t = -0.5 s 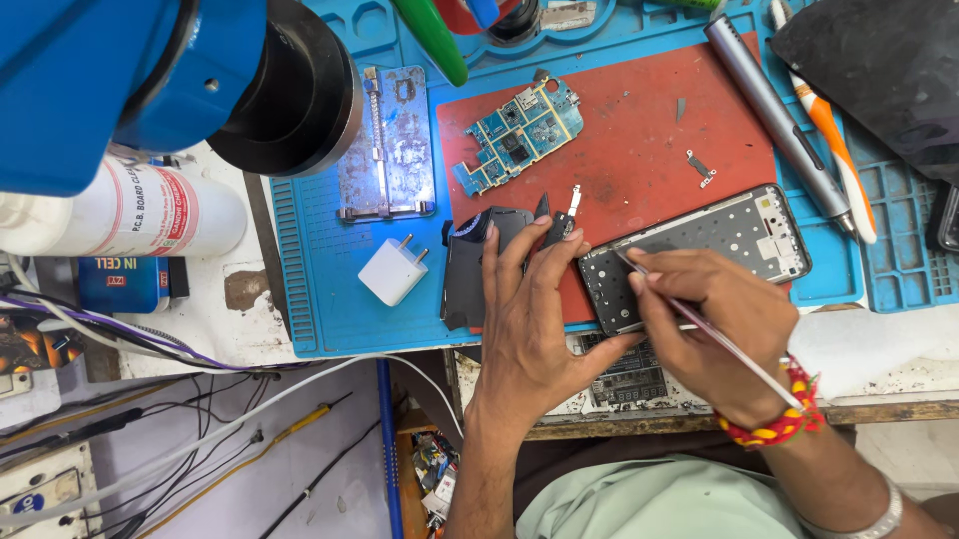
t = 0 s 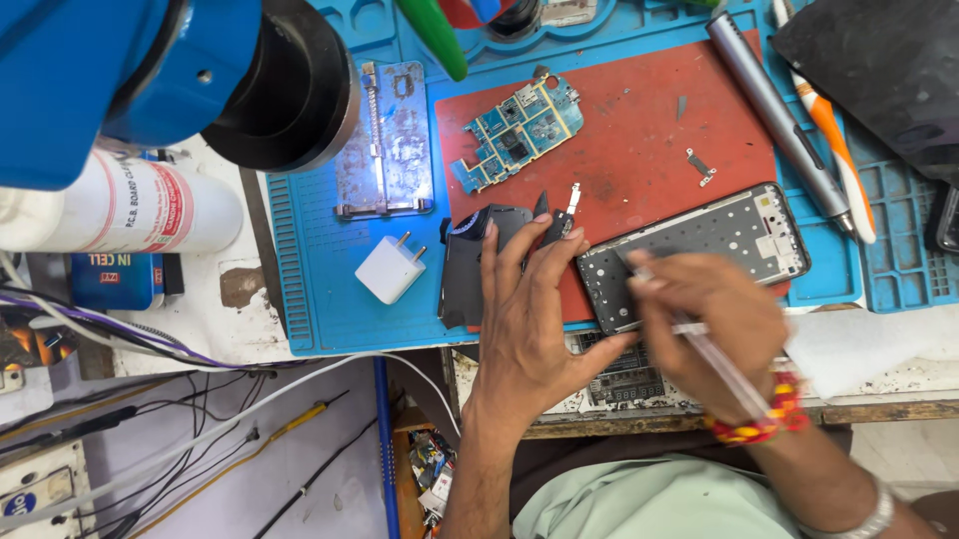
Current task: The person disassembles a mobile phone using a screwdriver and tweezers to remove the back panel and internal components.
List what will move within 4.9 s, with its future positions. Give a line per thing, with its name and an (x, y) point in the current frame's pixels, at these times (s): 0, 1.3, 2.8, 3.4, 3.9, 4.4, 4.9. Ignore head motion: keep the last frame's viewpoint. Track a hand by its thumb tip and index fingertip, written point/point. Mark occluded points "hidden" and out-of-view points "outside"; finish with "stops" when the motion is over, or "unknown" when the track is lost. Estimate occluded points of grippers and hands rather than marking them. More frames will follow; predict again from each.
red-handled metal tweezers: (707, 344) (801, 308) (824, 304) (828, 334) (765, 316) (737, 320) (829, 290)
phone body with perforated metal frame: (692, 258) (675, 257) (662, 263) (644, 274) (643, 273) (637, 275) (647, 272)
left hand: (629, 338)/(574, 237) (632, 338)/(572, 242) (665, 330)/(625, 224) (645, 287)/(654, 270) (505, 246)/(472, 221) (673, 338)/(617, 223) (672, 335)/(612, 230)
right hand: (649, 269)/(668, 276) (732, 234)/(753, 251) (735, 253)/(768, 247) (724, 313)/(739, 296) (693, 261)/(708, 251) (666, 277)/(677, 261) (723, 239)/(738, 245)

